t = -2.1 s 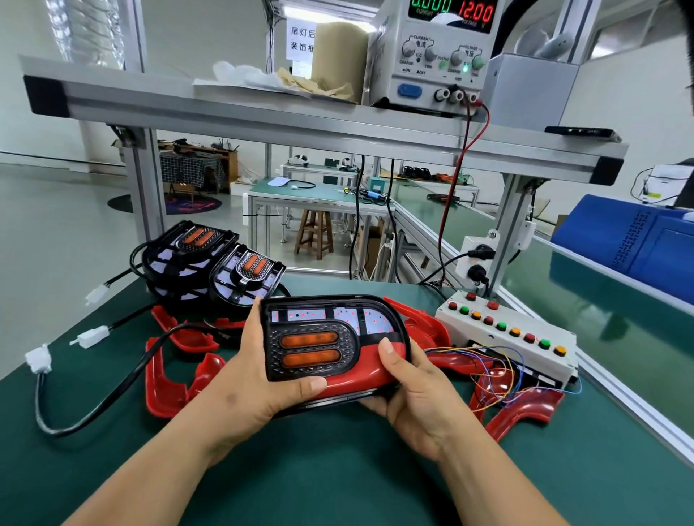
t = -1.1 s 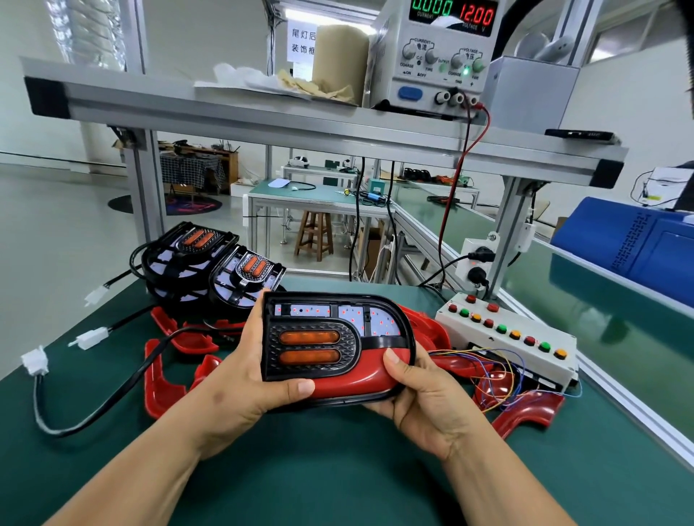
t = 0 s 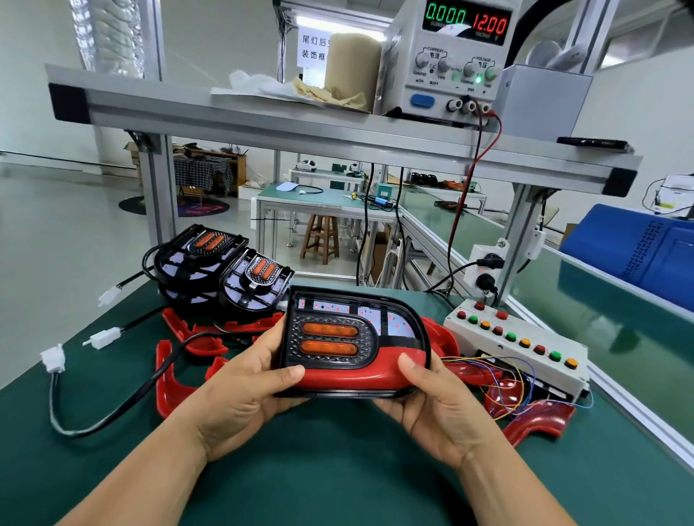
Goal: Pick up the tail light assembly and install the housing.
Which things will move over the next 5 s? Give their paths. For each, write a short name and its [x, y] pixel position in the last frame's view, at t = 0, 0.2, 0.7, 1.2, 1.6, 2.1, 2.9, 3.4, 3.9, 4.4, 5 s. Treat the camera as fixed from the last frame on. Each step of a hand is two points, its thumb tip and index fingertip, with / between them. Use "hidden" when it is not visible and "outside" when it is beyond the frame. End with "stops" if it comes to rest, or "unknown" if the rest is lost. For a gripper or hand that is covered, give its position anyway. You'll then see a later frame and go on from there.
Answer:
tail light assembly with orange strips and cable: [356, 343] [349, 344] [349, 336] [348, 340] [355, 343] [359, 350] [344, 367] [344, 373] stops
curved red housing cover: hidden [212, 429] [298, 314] hidden hidden hidden hidden [359, 327] [361, 326] [359, 328] [366, 328]
left hand: [314, 371]/[320, 314] [330, 385]/[317, 311] [326, 371]/[316, 307] [315, 375]/[310, 305] [333, 374]/[320, 311] [260, 414]/[232, 365] [302, 326]/[314, 287] [348, 326]/[364, 302] [350, 323]/[363, 298] [343, 321]/[357, 299] [351, 330]/[366, 305]
right hand: [389, 365]/[379, 338] [375, 379]/[378, 333] [374, 371]/[384, 328] [395, 355]/[376, 340] [413, 341]/[377, 338] [423, 338]/[383, 345] [408, 334]/[372, 347] [408, 335]/[368, 341] stops

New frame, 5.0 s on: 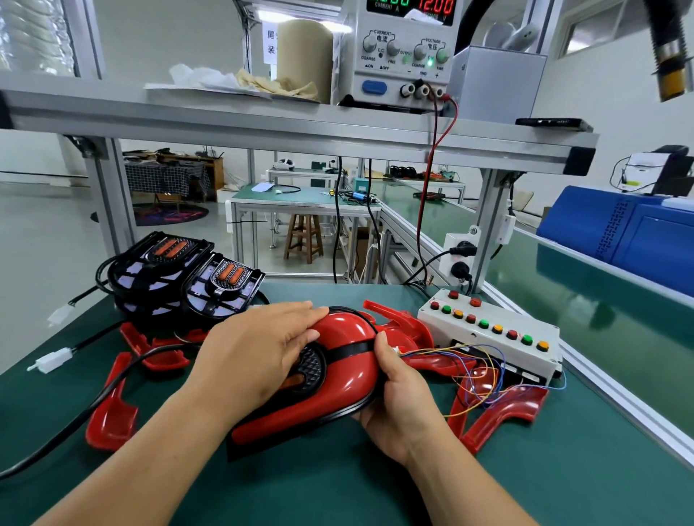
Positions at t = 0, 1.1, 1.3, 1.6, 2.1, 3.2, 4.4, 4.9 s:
curved red housing cover: [329, 329] [313, 337] [312, 338] [312, 337] [319, 325] [314, 344] [312, 337] [312, 347]
left hand: [312, 331]/[328, 304] [287, 349]/[298, 321] [287, 349]/[299, 323] [289, 349]/[301, 325] [275, 321]/[284, 307] [275, 329]/[282, 324] [267, 324]/[276, 323] [272, 333]/[280, 325]
right hand: [373, 332]/[331, 337] [368, 327]/[346, 333] [366, 331]/[347, 332] [364, 335]/[346, 335] [371, 327]/[352, 330] [348, 356]/[343, 343] [349, 354]/[341, 348] [346, 352]/[333, 354]

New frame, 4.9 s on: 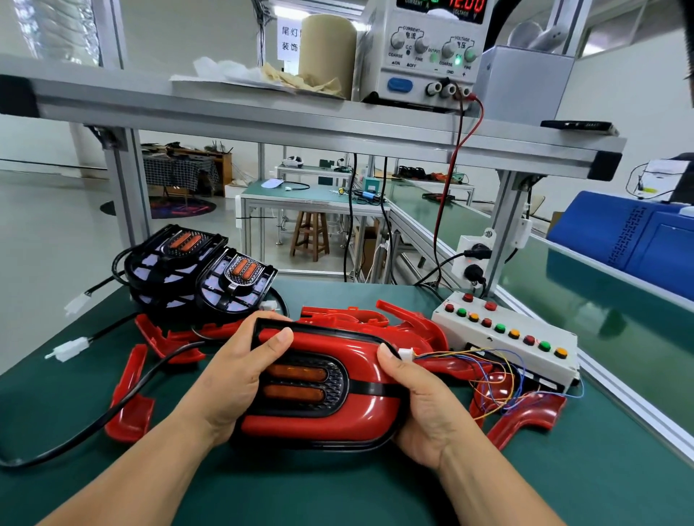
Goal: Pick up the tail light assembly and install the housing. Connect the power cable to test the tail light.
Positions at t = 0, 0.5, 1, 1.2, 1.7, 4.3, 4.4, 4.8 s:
tail light assembly with orange strips and cable: [322, 385] [322, 383] [324, 381] [325, 380] [323, 382] [342, 407] stops
curved red housing cover: [331, 345] [331, 343] [332, 343] [333, 342] [332, 343] [351, 367] stops
white test connector with colored wires: [407, 355] [407, 355] [407, 355] [407, 355] [407, 355] [406, 355] [409, 359] [419, 336]
right hand: [365, 352]/[351, 354] [370, 349]/[355, 354] [378, 338]/[358, 343] [381, 334]/[358, 344] [370, 351]/[358, 352] [431, 373]/[420, 343] [429, 371]/[426, 343] [432, 339]/[428, 337]

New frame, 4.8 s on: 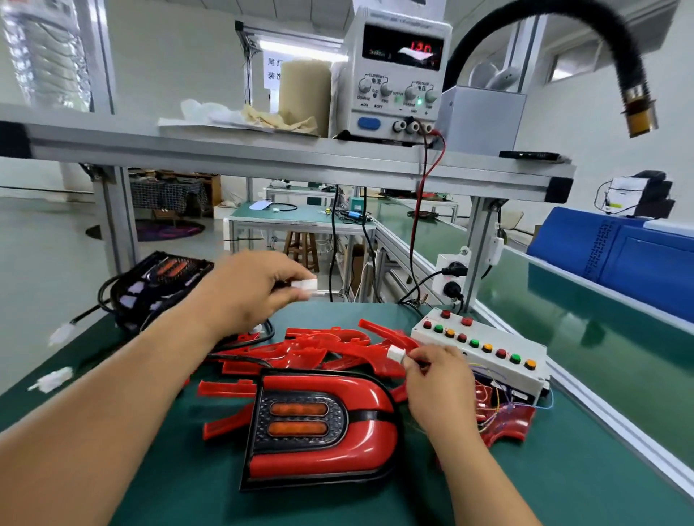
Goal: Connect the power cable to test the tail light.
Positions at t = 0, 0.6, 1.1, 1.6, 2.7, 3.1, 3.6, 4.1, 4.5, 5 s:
white test connector with colored wires: [396, 354] [380, 339] [391, 340] [394, 331] [378, 347] [372, 360] [382, 375] stops
left hand: [308, 293]/[314, 276] [278, 211]/[292, 193] [299, 165]/[315, 139] [375, 305]/[359, 326] [373, 320]/[376, 319] [247, 353]/[269, 328] [251, 381]/[277, 356] [253, 381]/[275, 357] [251, 384]/[272, 356] [249, 386]/[272, 357]
right hand: [408, 356]/[404, 354] [388, 346]/[387, 343] [395, 346]/[397, 342] [401, 340]/[401, 337] [393, 352]/[387, 349] [389, 359]/[385, 363] [428, 341]/[425, 332] [401, 334]/[417, 337] [397, 337]/[415, 334] [398, 340]/[423, 334]

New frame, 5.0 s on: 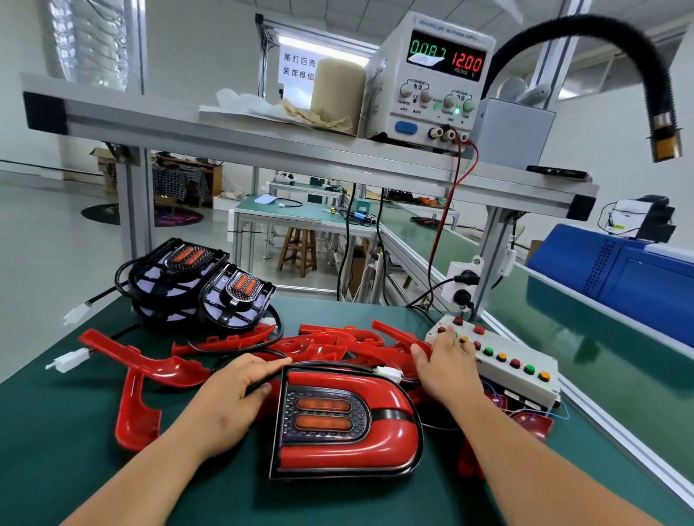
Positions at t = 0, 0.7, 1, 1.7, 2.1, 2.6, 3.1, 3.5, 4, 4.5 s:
right hand: [414, 343]/[437, 339] [422, 342]/[451, 346] [421, 344]/[451, 343] [408, 341]/[426, 331] [404, 342]/[429, 339] [408, 342]/[428, 339] [467, 352]/[489, 347] [452, 359]/[471, 346] [444, 341]/[468, 321] [436, 339]/[467, 330]

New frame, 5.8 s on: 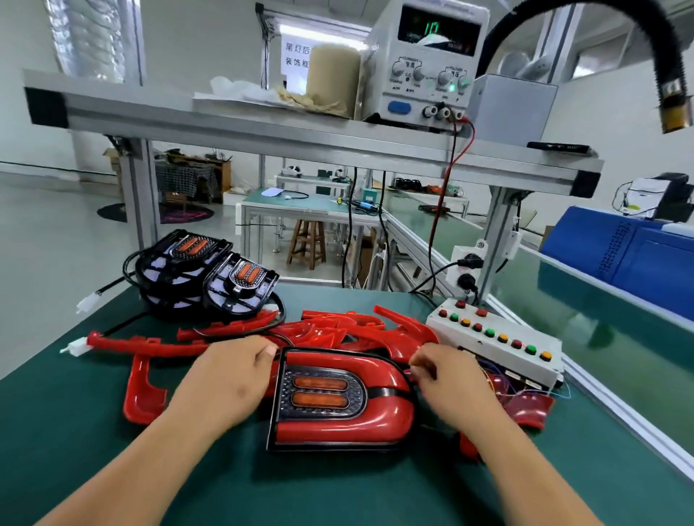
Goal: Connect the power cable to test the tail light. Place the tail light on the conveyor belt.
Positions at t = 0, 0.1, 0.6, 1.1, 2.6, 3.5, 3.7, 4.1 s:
tail light assembly with orange strips and cable: [340, 399] [340, 399] [340, 399] [340, 399] [339, 398] [350, 317] [339, 314] [284, 276]
curved red housing cover: [349, 364] [349, 364] [349, 364] [349, 364] [343, 363] [384, 287] [373, 295] [319, 265]
white test connector with colored wires: [412, 372] [408, 369] [391, 352] [398, 342] hidden hidden hidden [401, 361]
left hand: [270, 340]/[279, 351] [271, 339]/[279, 338] [272, 350]/[277, 341] [278, 339]/[285, 332] [268, 344]/[279, 337] [299, 305]/[333, 293] [329, 324]/[334, 300] [243, 277]/[277, 265]
right hand: [413, 365]/[405, 367] [410, 366]/[396, 354] [397, 353]/[396, 348] [407, 344]/[399, 332] [353, 375]/[358, 355] [374, 325]/[376, 314] [360, 327]/[363, 313] [361, 339]/[354, 324]

